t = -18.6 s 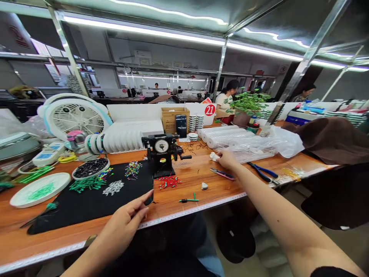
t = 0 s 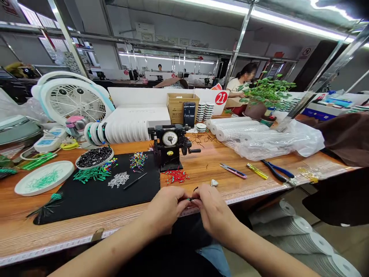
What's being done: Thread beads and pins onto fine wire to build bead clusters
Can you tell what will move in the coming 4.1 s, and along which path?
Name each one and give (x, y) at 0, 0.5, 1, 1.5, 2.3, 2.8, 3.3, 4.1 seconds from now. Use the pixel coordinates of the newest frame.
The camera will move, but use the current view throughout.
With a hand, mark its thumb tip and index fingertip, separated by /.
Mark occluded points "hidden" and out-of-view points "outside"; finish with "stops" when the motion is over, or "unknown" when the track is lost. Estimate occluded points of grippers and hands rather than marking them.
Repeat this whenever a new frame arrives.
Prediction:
green tube and wire assembly: (190, 199) hidden hidden hidden (142, 266) (158, 234) (166, 233) (150, 269)
left hand: (189, 201)/(188, 208) (163, 257)/outside (136, 262)/outside (140, 273)/outside outside (145, 276)/(146, 271) (150, 274)/outside (150, 271)/(148, 274)
right hand: (199, 200)/(194, 202) (168, 222)/(172, 225) (163, 200)/(167, 205) (136, 269)/(140, 263) (149, 247)/(156, 260) (159, 212)/(174, 229) (166, 207)/(180, 225) (138, 244)/(160, 263)

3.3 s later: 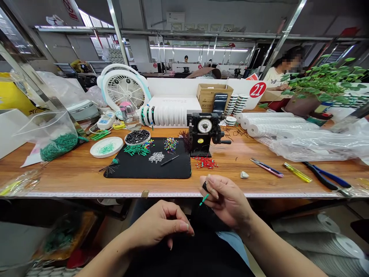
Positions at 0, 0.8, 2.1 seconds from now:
green tube and wire assembly: (204, 200) (193, 221) (185, 231)
left hand: (191, 226)/(188, 230) (193, 223)/(188, 226) (185, 218)/(183, 229)
right hand: (208, 177)/(218, 196) (186, 199)/(201, 219) (201, 176)/(210, 193)

